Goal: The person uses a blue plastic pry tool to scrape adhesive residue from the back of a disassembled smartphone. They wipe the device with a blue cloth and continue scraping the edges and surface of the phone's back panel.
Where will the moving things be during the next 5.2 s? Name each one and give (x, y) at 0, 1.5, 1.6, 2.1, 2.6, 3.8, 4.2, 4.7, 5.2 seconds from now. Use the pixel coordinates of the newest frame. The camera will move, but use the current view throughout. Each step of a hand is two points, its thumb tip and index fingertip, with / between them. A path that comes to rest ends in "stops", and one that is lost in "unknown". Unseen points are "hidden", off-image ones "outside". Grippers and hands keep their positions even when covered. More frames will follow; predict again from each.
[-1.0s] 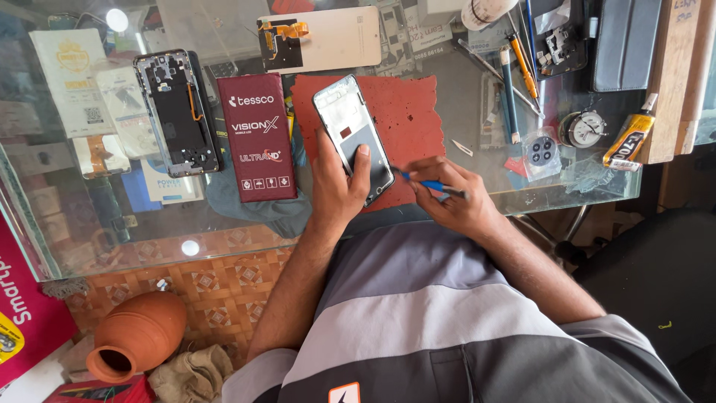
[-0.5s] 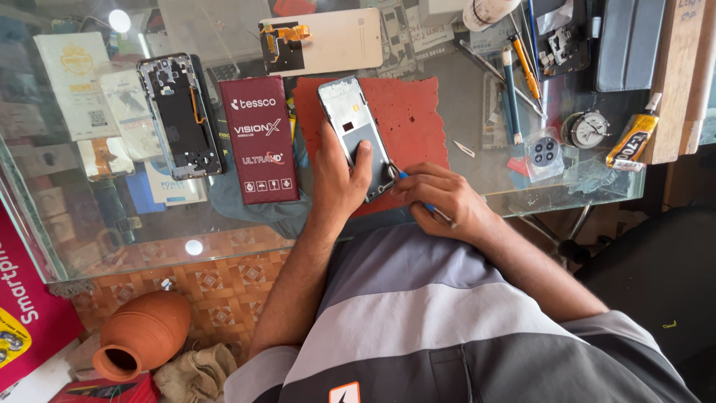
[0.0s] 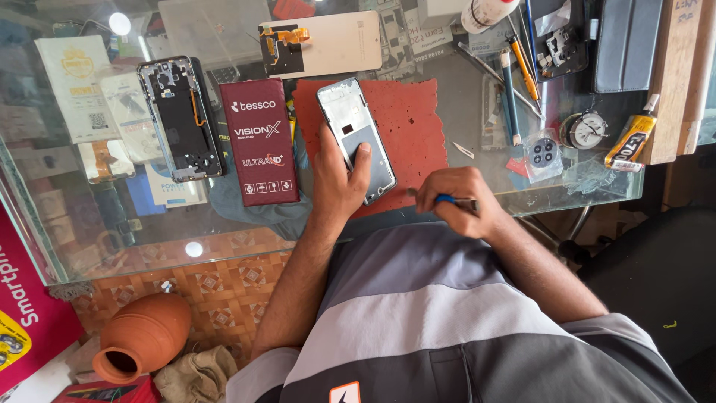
blue-handled brush tool: (444, 198) (481, 121) stops
small pale split stick: (463, 149) hidden (445, 146) (449, 143) (417, 169) hidden hidden hidden hidden
right hand: (441, 200)/(431, 199) (428, 163)/(428, 157) (449, 157)/(450, 148) (456, 149)/(468, 148) (416, 174)/(419, 166) (404, 172)/(408, 168) (403, 176)/(408, 172) (419, 169)/(422, 165) (468, 133)/(488, 127)

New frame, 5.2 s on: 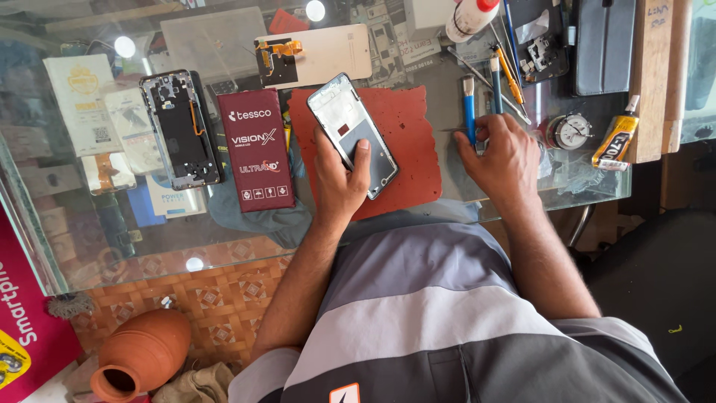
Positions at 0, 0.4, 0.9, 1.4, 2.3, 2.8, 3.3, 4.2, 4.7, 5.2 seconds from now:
silver phone frame with dark panel: (352, 134) (354, 135) (351, 137) (352, 136) (368, 148) (374, 153) (376, 153) (375, 152) (374, 152) (368, 147)
blue-handled brush tool: (470, 115) (460, 148) (415, 181) (413, 182) (439, 184) (416, 163) (394, 127) (417, 131) (448, 193) (450, 206)
left hand: (364, 140)/(342, 123) (364, 139)/(340, 118) (363, 140)/(338, 118) (363, 139)/(340, 119) (374, 151)/(356, 127) (381, 156)/(363, 129) (383, 156)/(363, 127) (381, 154)/(366, 136) (381, 154)/(366, 132) (376, 150)/(357, 126)
right hand: (462, 135)/(481, 128) (465, 159)/(462, 141) (426, 197)/(412, 173) (423, 200)/(410, 177) (446, 199)/(434, 177) (422, 177)/(412, 156) (402, 134)/(391, 110) (421, 138)/(412, 118) (455, 202)/(444, 183) (456, 216)/(445, 198)

